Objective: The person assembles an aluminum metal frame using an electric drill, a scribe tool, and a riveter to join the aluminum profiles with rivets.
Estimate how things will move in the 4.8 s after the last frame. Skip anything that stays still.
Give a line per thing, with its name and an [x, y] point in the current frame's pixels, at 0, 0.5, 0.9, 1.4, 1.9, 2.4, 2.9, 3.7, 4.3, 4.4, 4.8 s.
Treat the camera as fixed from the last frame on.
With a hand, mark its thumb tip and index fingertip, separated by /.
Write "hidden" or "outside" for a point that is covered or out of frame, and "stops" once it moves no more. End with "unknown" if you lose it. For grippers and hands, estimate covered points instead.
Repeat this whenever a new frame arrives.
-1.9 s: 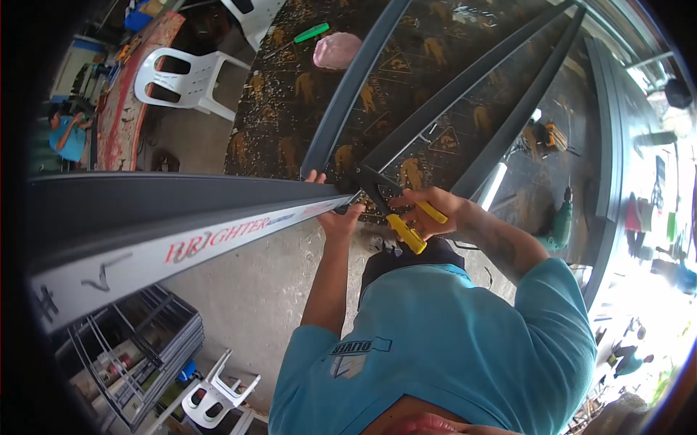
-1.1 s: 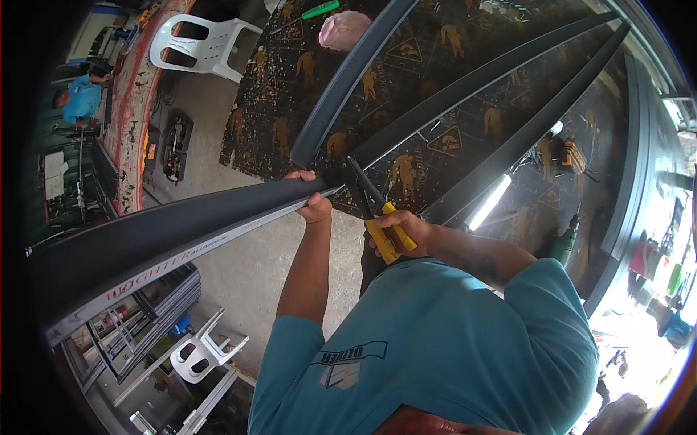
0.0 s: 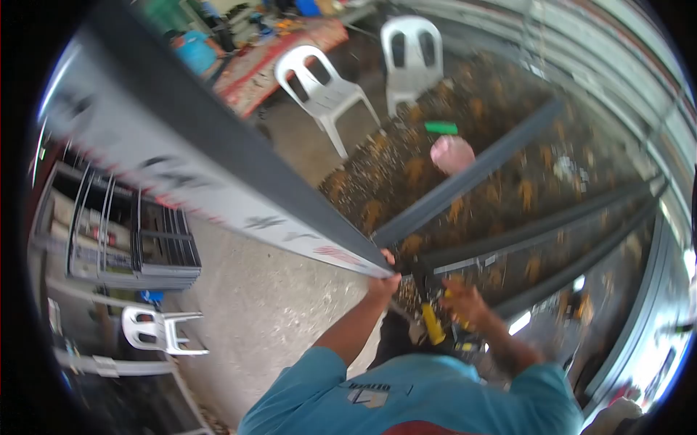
right hand: [442, 301]/[445, 284] [429, 304]/[414, 319] [420, 315]/[416, 309] [447, 294]/[443, 283] [439, 292]/[413, 318] [416, 317]/[412, 316] [444, 300]/[444, 276] [444, 290]/[422, 308] [435, 301]/[409, 317] [431, 310]/[409, 317] [416, 320]/[418, 317]

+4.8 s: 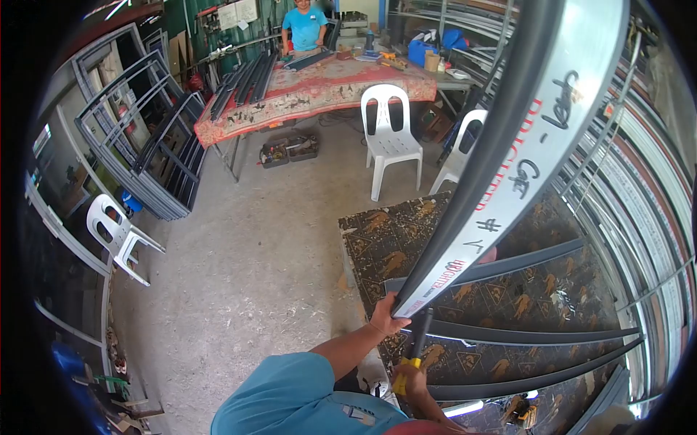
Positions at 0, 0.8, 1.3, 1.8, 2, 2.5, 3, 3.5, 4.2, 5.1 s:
hand riveter with yellow handles: [413, 353] hidden hidden hidden hidden [274, 148] [249, 264] [210, 267] [219, 311] [359, 423]
left hand: [412, 320]/[401, 295] [296, 283]/[293, 265] [239, 236]/[234, 238] [243, 193]/[239, 200] [254, 176]/[251, 182] [275, 147]/[273, 151] [261, 172]/[259, 176] [283, 207]/[286, 209] [359, 310]/[377, 305] [384, 332]/[401, 305]
right hand: [400, 366]/[401, 365] [426, 342]/[419, 348] [359, 278]/[358, 287] [334, 221]/[333, 227] [336, 215]/[334, 222] [289, 176]/[286, 178] [276, 289]/[274, 295] [222, 279]/[225, 284] [221, 320]/[220, 323] [347, 418]/[351, 421]

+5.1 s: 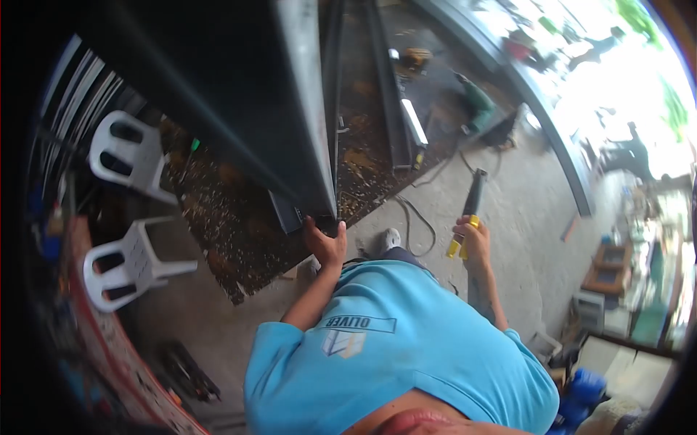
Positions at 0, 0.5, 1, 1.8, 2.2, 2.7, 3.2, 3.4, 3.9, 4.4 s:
hand riveter with yellow handles: [469, 214] [511, 142] [473, 195] [522, 94] [543, 84] stops
green electric drill: [477, 103] [477, 103] [477, 103] [477, 103] [477, 103] [477, 103] [477, 103] [477, 103] [489, 61] [455, 54]
left hand: [345, 219]/[310, 209] [341, 210]/[323, 211] [336, 212]/[323, 216] [345, 208]/[315, 216] [345, 206]/[315, 216] [345, 206]/[314, 216] [344, 206]/[315, 216] [344, 206]/[316, 216] stops
right hand: [460, 226]/[460, 222] [464, 169]/[462, 166] [422, 139]/[423, 135] [426, 80]/[424, 77] [447, 83]/[443, 79] [457, 86]/[451, 81] [469, 84]/[462, 77] [471, 82]/[463, 75] [478, 77]/[469, 68] [477, 71]/[465, 60]

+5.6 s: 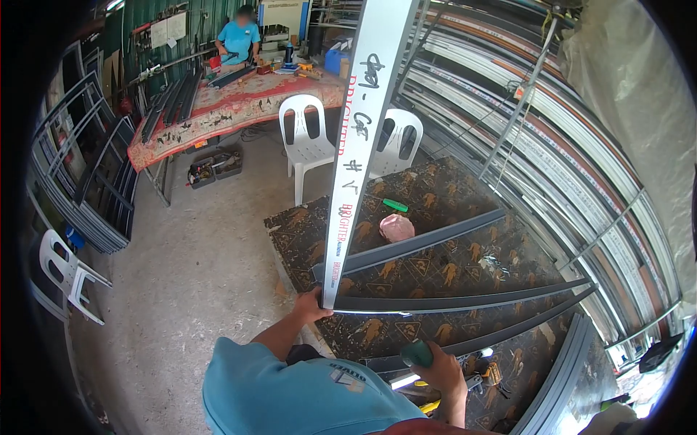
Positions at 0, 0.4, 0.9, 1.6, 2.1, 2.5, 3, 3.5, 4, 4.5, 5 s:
green electric drill: [419, 356] [419, 344] [417, 347] [417, 347] [419, 348] [426, 352] [416, 320] [387, 301] stops
left hand: [332, 313]/[324, 294] [332, 313]/[323, 292] [331, 314]/[324, 293] [331, 314]/[324, 294] [331, 314]/[325, 294] [340, 302]/[329, 274] [326, 296]/[328, 280] [333, 290]/[333, 278] stops
right hand: [415, 367]/[431, 343] [417, 357]/[430, 331] [417, 360]/[427, 333] [416, 360]/[429, 333] [418, 360]/[431, 333] [426, 363]/[440, 340] [431, 319]/[431, 315] [401, 292]/[396, 297] [397, 293]/[391, 298] [396, 292]/[391, 297] [391, 296]/[389, 297]

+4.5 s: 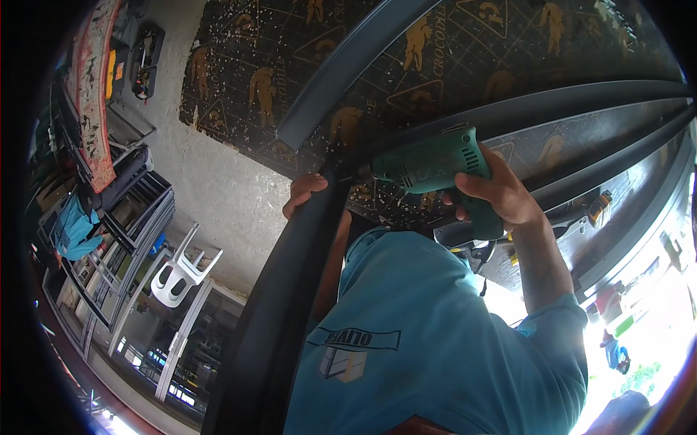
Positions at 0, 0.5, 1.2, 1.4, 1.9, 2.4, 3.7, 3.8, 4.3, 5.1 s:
green electric drill: [431, 163] [430, 149] [420, 168] [418, 175] [410, 186] [404, 193] [400, 191] [399, 190] [396, 177] [391, 148]
left hand: [319, 240]/[307, 189] [323, 244]/[309, 191] [330, 205]/[304, 188] [329, 206]/[305, 189] [329, 219]/[306, 189] [320, 243]/[304, 189] [323, 224]/[299, 188] [325, 218]/[300, 187] [326, 206]/[300, 186] [316, 236]/[306, 185]
right hand: [457, 177]/[447, 149] [446, 177]/[442, 144] [438, 203]/[441, 156] [436, 212]/[441, 163] [427, 221]/[429, 157] [421, 225]/[421, 164] [423, 219]/[412, 157] [422, 218]/[411, 156] [423, 209]/[404, 146] [416, 183]/[402, 116]

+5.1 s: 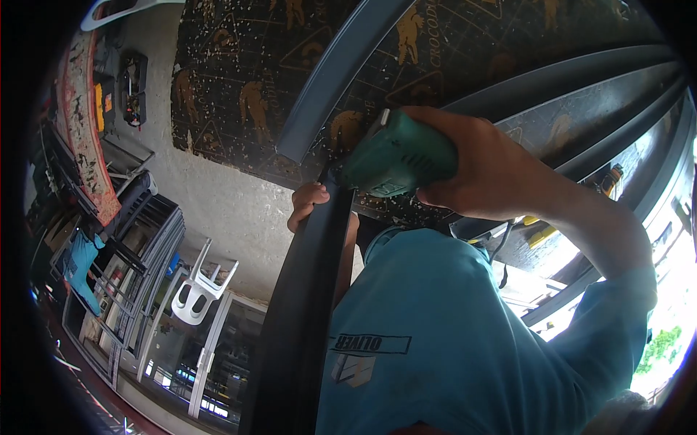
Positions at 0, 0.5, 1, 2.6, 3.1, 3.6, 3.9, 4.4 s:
hand riveter with yellow handles: [538, 228] [538, 228] [538, 228] [538, 228] [546, 228] [545, 259] [499, 341] [474, 344]
green electric drill: [399, 156] [408, 141] [494, 169] [568, 237] hidden hidden hidden hidden
left hand: [332, 253]/[313, 201] [331, 253]/[311, 202] [323, 265]/[312, 203] [317, 223]/[312, 218] [347, 224]/[345, 219] [360, 234]/[363, 227] [456, 315]/[459, 283] [473, 341]/[471, 316]
right hand: [430, 191]/[406, 119] [432, 178]/[413, 132] [521, 214]/[502, 166] [557, 256]/[552, 245] [561, 202]/[558, 203] [578, 238]/[576, 242] [512, 308]/[510, 292] [578, 189]/[582, 179]

